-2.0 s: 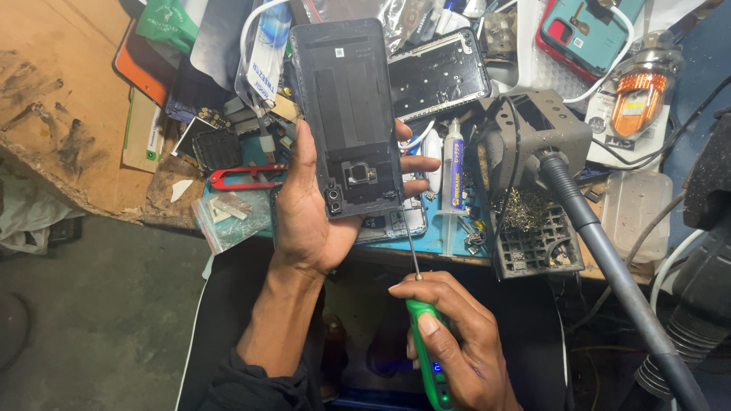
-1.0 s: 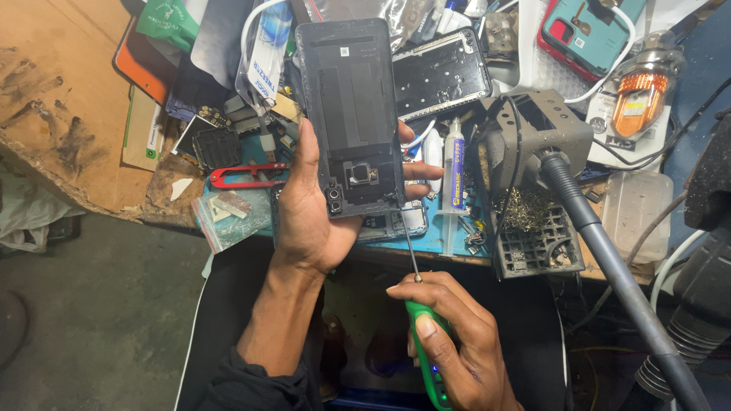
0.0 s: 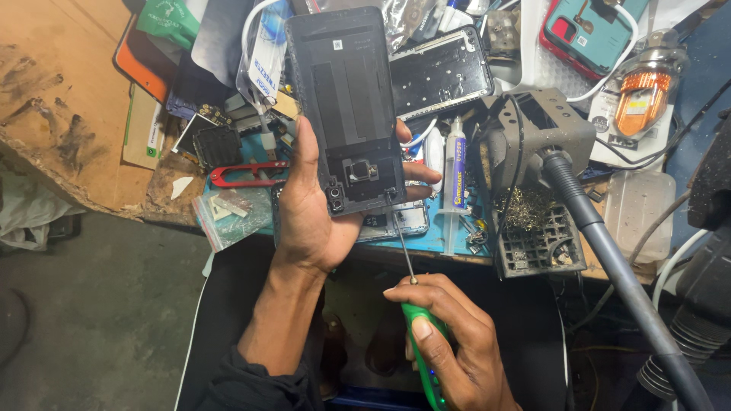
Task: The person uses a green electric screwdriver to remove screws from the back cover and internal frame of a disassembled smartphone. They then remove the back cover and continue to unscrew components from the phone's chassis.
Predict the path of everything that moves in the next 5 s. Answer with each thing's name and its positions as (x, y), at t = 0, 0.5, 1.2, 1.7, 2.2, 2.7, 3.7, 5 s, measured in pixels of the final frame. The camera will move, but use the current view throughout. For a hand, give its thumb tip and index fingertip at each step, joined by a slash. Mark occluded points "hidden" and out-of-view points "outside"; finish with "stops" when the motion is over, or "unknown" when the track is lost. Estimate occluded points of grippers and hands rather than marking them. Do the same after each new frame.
left hand: (289, 121)/(389, 113) (289, 122)/(386, 116) (293, 123)/(393, 121) (293, 123)/(395, 122) (293, 124)/(394, 122) (295, 125)/(396, 124) (295, 123)/(397, 125) (302, 124)/(399, 135)

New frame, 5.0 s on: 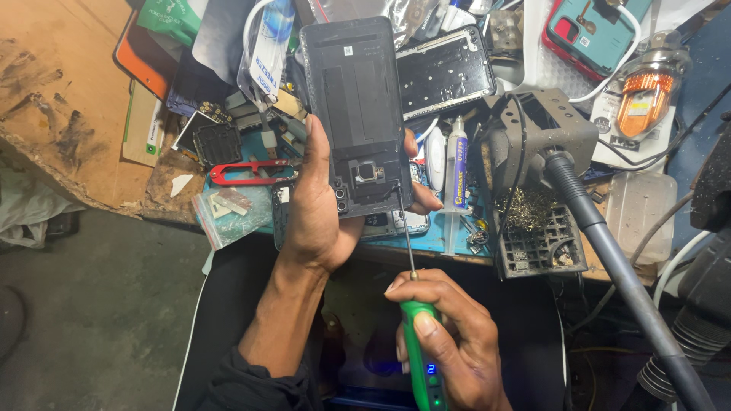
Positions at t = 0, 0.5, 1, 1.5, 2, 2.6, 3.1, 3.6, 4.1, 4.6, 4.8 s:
black phone back cover: (355, 116) (355, 116) (351, 119) (353, 119) (359, 127) (351, 126) (327, 112) (393, 149) (425, 181) (474, 253) (493, 257)
green electric screwdriver: (423, 342) (426, 345) (426, 354) (422, 356) (426, 358) (425, 358) (433, 338) (435, 296) (416, 310) (423, 318) (421, 318)
left hand: (305, 120)/(402, 132) (302, 121)/(403, 139) (292, 122)/(393, 128) (287, 121)/(397, 140) (291, 126)/(399, 125) (277, 130)/(381, 117) (304, 112)/(370, 102) (370, 163)/(402, 148) (399, 197)/(400, 131) (400, 203)/(384, 186) (411, 264)/(385, 223)
right hand: (423, 316)/(395, 299) (457, 319)/(408, 304) (452, 332)/(402, 319) (427, 332)/(394, 315) (421, 332)/(398, 313) (420, 333)/(397, 313) (433, 315)/(409, 293) (433, 252)/(404, 242) (395, 270)/(386, 260) (450, 256)/(401, 298) (460, 259)/(401, 285)

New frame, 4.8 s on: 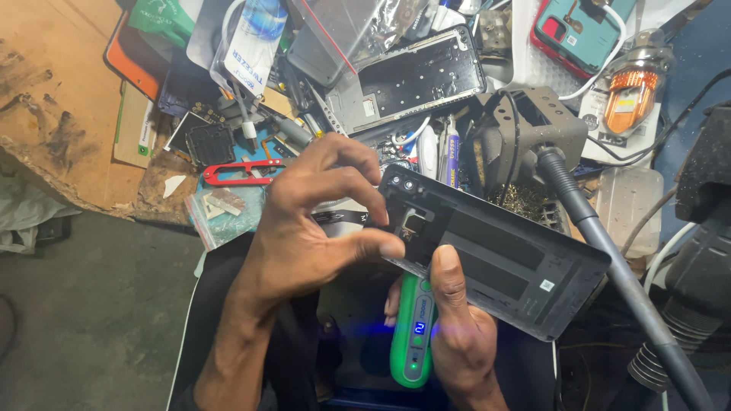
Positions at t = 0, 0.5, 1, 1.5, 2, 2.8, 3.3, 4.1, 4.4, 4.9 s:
black phone back cover: (485, 251) (500, 259) (496, 261) (500, 260) (502, 260) (368, 115) (368, 106) (343, 102) (308, 91) (289, 122)
green electric screwdriver: (416, 313) (418, 308) (416, 309) (416, 311) (416, 310) (411, 296) (413, 293) (395, 297) (399, 299) (403, 308)
left hand: (405, 258)/(379, 219) (398, 240)/(389, 221) (398, 228)/(377, 215) (402, 223)/(377, 215) (405, 226)/(384, 217) (323, 147)/(288, 125) (300, 140)/(307, 121) (325, 148)/(315, 112) (315, 150)/(286, 97) (220, 141)/(331, 106)
right hand: (454, 254)/(396, 281) (463, 260)/(404, 291) (457, 261)/(402, 292) (464, 260)/(402, 295) (461, 263)/(404, 292) (410, 259)/(382, 236) (413, 261)/(391, 232) (369, 283)/(376, 213) (375, 291)/(378, 214) (389, 306)/(384, 226)

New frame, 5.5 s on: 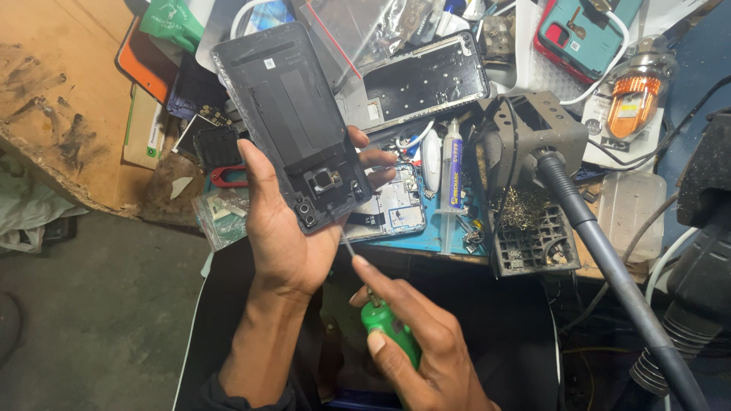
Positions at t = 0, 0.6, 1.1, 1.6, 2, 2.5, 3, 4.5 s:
black phone back cover: (296, 127) (291, 131) (330, 161) (275, 152) (320, 109) (255, 79) (349, 85) (391, 66)
green electric screwdriver: (391, 333) (397, 332) (406, 328) (410, 324) (412, 323) (410, 323) (409, 327) (413, 322)
left hand: (232, 147)/(338, 122) (246, 136)/(327, 109) (356, 184)/(368, 183) (284, 166)/(258, 129) (329, 144)/(285, 88) (264, 125)/(212, 72) (324, 124)/(299, 83) (340, 156)/(355, 156)
right hand: (372, 336)/(361, 266) (375, 337)/(367, 264) (392, 327)/(393, 251) (400, 326)/(398, 247) (402, 327)/(400, 248) (399, 321)/(398, 249) (398, 326)/(393, 252) (407, 321)/(403, 246)

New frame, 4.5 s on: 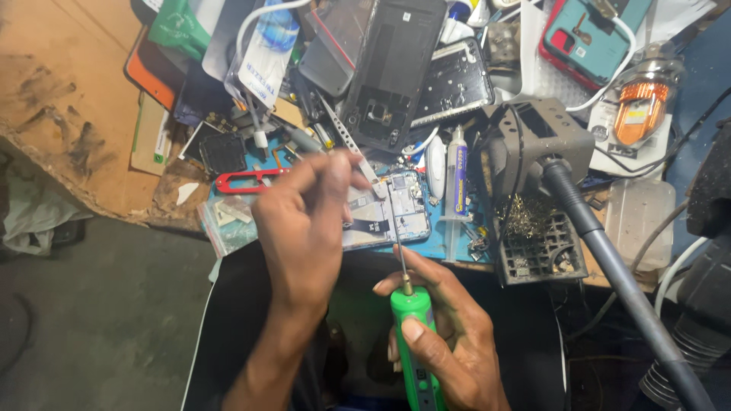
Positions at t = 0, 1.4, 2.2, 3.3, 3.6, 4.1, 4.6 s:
left hand: (343, 162)/(358, 162) (368, 195)/(372, 196) (373, 170)/(376, 192) (385, 169)/(395, 172) (392, 181)/(403, 177) (398, 177)/(403, 178) (386, 160)/(394, 164)
right hand: (410, 326)/(405, 251) (374, 328)/(391, 261) (375, 322)/(395, 252) (388, 315)/(408, 250) (391, 317)/(411, 250) (395, 318)/(414, 252) (385, 327)/(404, 255)

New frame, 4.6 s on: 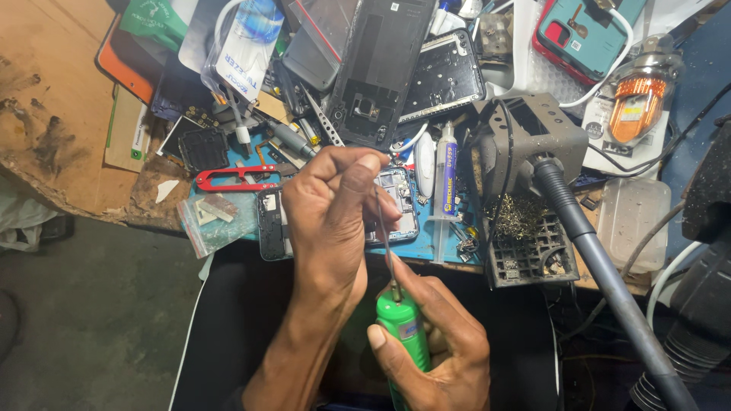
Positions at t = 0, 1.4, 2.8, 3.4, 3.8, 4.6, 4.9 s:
perforated metal tweezers: (328, 128) (328, 128) (337, 137) (330, 129) (332, 120) (312, 77) (325, 58)
left hand: (372, 157)/(381, 161) (349, 195)/(339, 174) (371, 189)/(340, 155) (344, 142)/(312, 112) (334, 132)/(304, 106) (305, 89)/(287, 70) (315, 75)/(302, 51)
right hand: (372, 331)/(392, 256) (394, 320)/(402, 250) (397, 310)/(401, 235) (387, 307)/(395, 232) (388, 304)/(397, 231) stops

